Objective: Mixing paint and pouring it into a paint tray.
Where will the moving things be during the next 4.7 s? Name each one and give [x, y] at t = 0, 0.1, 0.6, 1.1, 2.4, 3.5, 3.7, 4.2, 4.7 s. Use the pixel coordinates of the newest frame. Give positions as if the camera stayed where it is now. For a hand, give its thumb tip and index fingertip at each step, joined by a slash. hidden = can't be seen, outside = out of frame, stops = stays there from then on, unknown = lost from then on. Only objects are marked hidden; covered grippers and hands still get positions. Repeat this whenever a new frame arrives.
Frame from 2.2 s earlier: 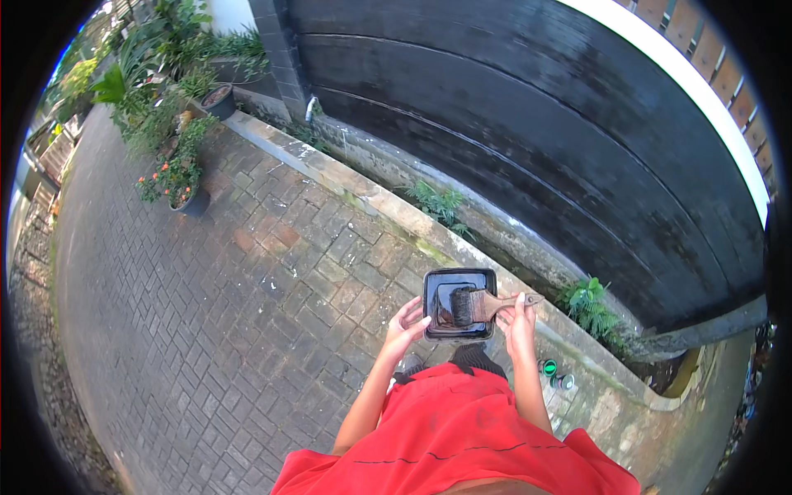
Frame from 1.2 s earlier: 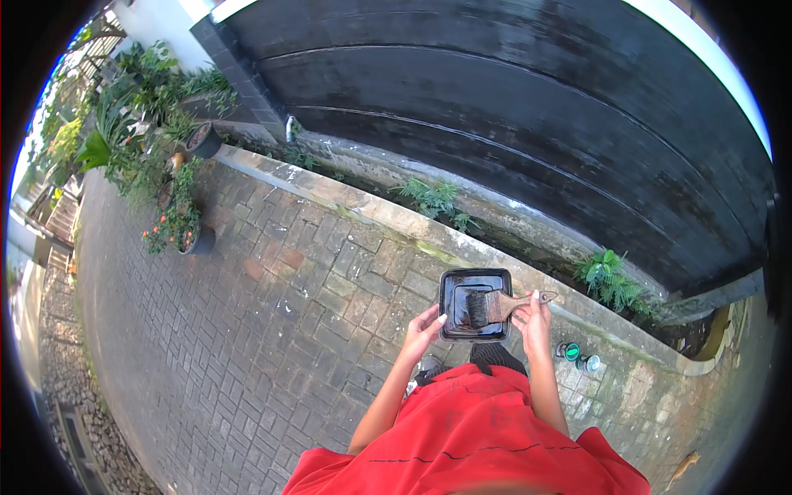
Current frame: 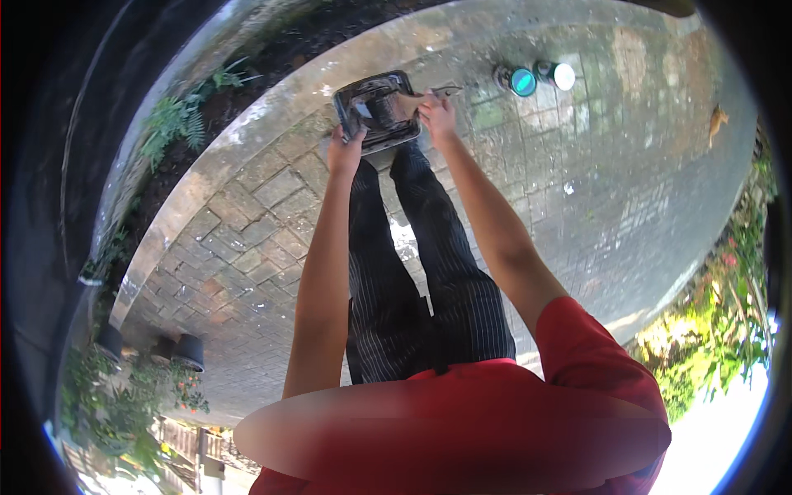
black plastic paint tray: [377, 111] [392, 122] [413, 104] [409, 98] stops
wooden-handled paintbrush: [407, 105] [420, 120] [433, 99] [431, 90] stops
round lid with green label: [522, 82] [522, 82] [522, 82] [522, 82] [516, 83] [522, 88] [526, 92] [531, 96] [518, 94]
left hand: [364, 130]/[344, 127] [379, 141]/[355, 135] [388, 116]/[384, 116] [371, 124]/[366, 126] [433, 187]/[423, 183] [488, 109]/[475, 93] [505, 105]/[497, 101] [522, 101]/[512, 101] [509, 95]/[504, 99]
right hand: [426, 95]/[425, 101] [436, 111]/[436, 114] [442, 87]/[441, 91] [451, 93]/[450, 92] [522, 76]/[522, 78] [521, 87]/[525, 85] [521, 98]/[525, 98] [524, 108]/[530, 105] [512, 109]/[519, 106]

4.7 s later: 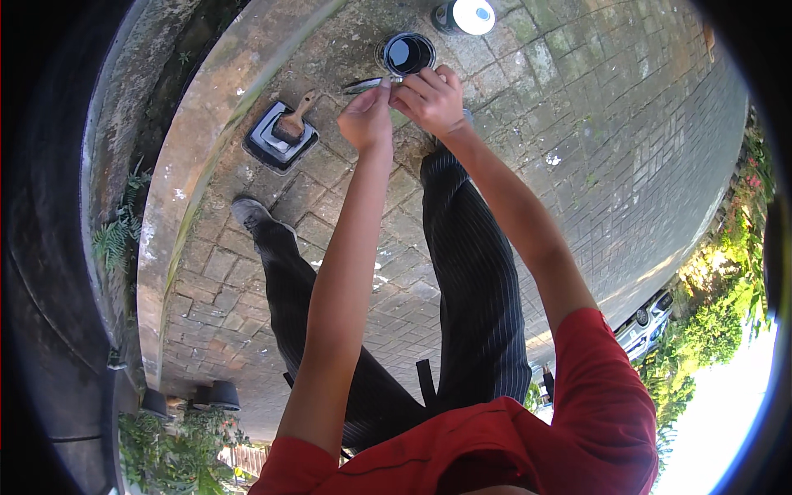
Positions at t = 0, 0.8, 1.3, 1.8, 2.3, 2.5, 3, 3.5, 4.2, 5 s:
black paint can: [407, 56] [403, 53] [408, 56] [328, 149] [293, 164] [285, 166] [290, 166] [291, 166] [293, 148] [277, 153]
round lid with green label: [370, 85] [327, 200] [323, 196] [268, 207] [254, 219] [254, 215] [260, 216] [264, 216] [263, 211] [250, 219]
left hand: [386, 82]/[385, 89] [337, 224]/[332, 228] [332, 215]/[327, 220] [278, 216]/[277, 222] [265, 223]/[265, 226] [267, 222]/[266, 223] [273, 223]/[271, 223] [277, 223]/[276, 223] [280, 217]/[277, 218] [270, 231]/[268, 222]
right hand: [395, 101]/[402, 94] [381, 68]/[429, 47] [391, 79]/[431, 48] [345, 168]/[359, 116] [303, 176]/[318, 129] [295, 176]/[311, 123] [299, 178]/[315, 124] [299, 179]/[317, 126] [326, 150]/[292, 106] [321, 145]/[268, 120]

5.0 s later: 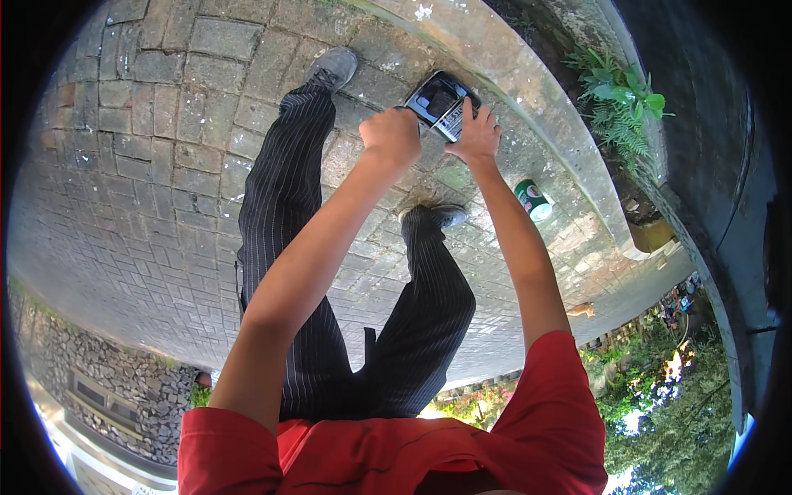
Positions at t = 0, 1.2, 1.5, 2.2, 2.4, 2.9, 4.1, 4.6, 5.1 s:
black paint can: [453, 121] [444, 116] [445, 116] [446, 117] [450, 118] [451, 126] [440, 139] [436, 136] [434, 131]
round lid with green label: [408, 116] hidden hidden hidden hidden hidden [388, 131] [390, 124] [406, 108]
left hand: [402, 145]/[400, 134] [401, 148]/[402, 136] [402, 143]/[402, 137] [404, 151]/[400, 137] [404, 151]/[400, 137] [401, 149]/[399, 139] [388, 146]/[379, 142] [390, 141]/[378, 136] [405, 128]/[393, 123]
right hand: [449, 149]/[469, 99] [442, 142]/[463, 95] [442, 142]/[463, 97] [442, 143]/[467, 98] [441, 144]/[471, 101] [442, 147]/[475, 105] [418, 153]/[469, 143] [417, 150]/[463, 139] [417, 141]/[460, 131]

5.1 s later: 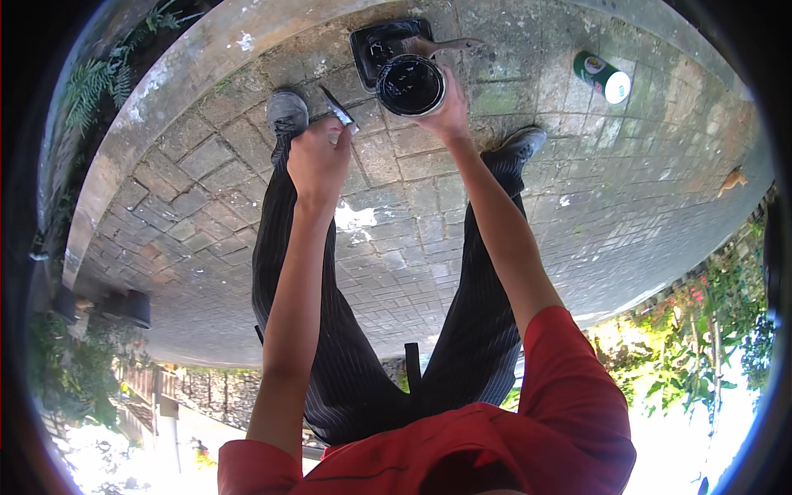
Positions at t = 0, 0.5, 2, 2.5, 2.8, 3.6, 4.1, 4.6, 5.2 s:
black paint can: [411, 87] [420, 98] [436, 81] [419, 98] [427, 101] [414, 112] [440, 114] [538, 71] [532, 70]
round lid with green label: [338, 109] [339, 106] [341, 91] [379, 101] [401, 109] [409, 120] [459, 117] [547, 75] [543, 78]
left hand: [352, 127]/[341, 131] [346, 124]/[334, 127] [367, 119]/[353, 119] [396, 130]/[392, 124] [410, 141]/[412, 133] [424, 144]/[421, 139] [450, 145]/[446, 124] [422, 133]/[421, 114] [406, 130]/[399, 106]
right hand: [405, 108]/[436, 64] [409, 117]/[447, 77] [427, 102]/[456, 57] [416, 116]/[441, 69] [421, 118]/[447, 72] [412, 130]/[425, 89] [422, 135]/[453, 93] [503, 73]/[548, 80] [554, 103]/[587, 114]

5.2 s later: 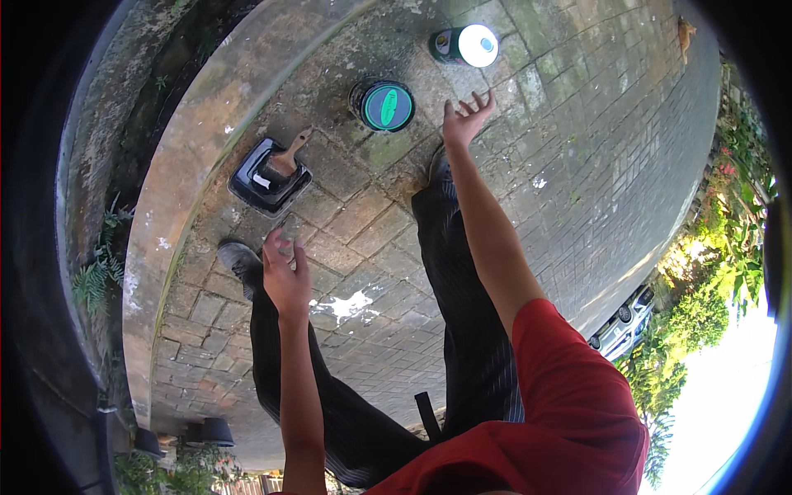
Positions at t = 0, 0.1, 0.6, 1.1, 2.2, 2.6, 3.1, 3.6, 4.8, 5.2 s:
tall green thinner can: [464, 46] [464, 46] [467, 56] [416, 238] [317, 241] [311, 217] [314, 203] [317, 220] [300, 202] [316, 213]
left hand: [298, 245]/[280, 231] [296, 246]/[277, 231] [306, 238]/[282, 221] [424, 304]/[360, 262] [311, 335]/[262, 327] [336, 396]/[304, 405] [329, 386]/[303, 399] [319, 385]/[295, 399] stops
right hand: [441, 106]/[483, 89] [467, 85]/[508, 63] [480, 77]/[484, 36] [418, 253]/[466, 196] [330, 249]/[350, 216] [300, 207]/[328, 199] [296, 192]/[333, 188] [307, 216]/[343, 193] [294, 204]/[331, 177] [305, 208]/[345, 182]

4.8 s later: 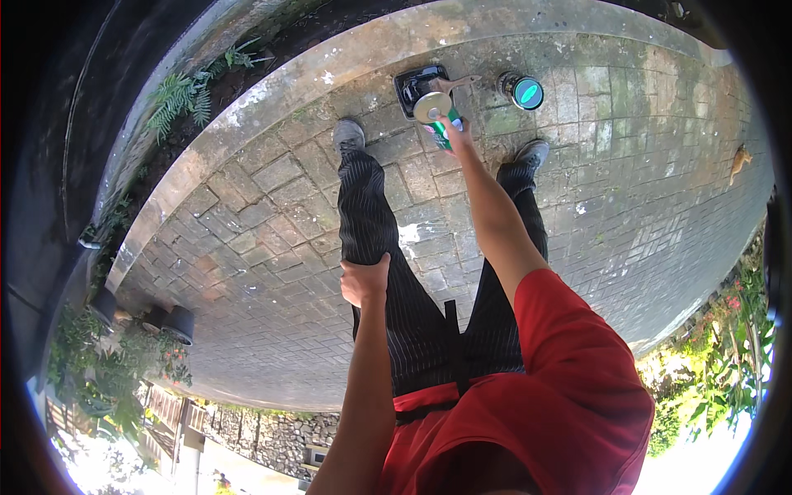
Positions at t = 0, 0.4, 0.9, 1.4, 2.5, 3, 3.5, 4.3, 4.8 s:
right hand: [437, 118]/[460, 120] [446, 124]/[467, 128] [437, 105]/[451, 122] [432, 115]/[462, 115] [442, 108]/[469, 121] [438, 107]/[464, 118] [446, 124]/[469, 124] [435, 107]/[445, 127] [441, 109]/[468, 126]

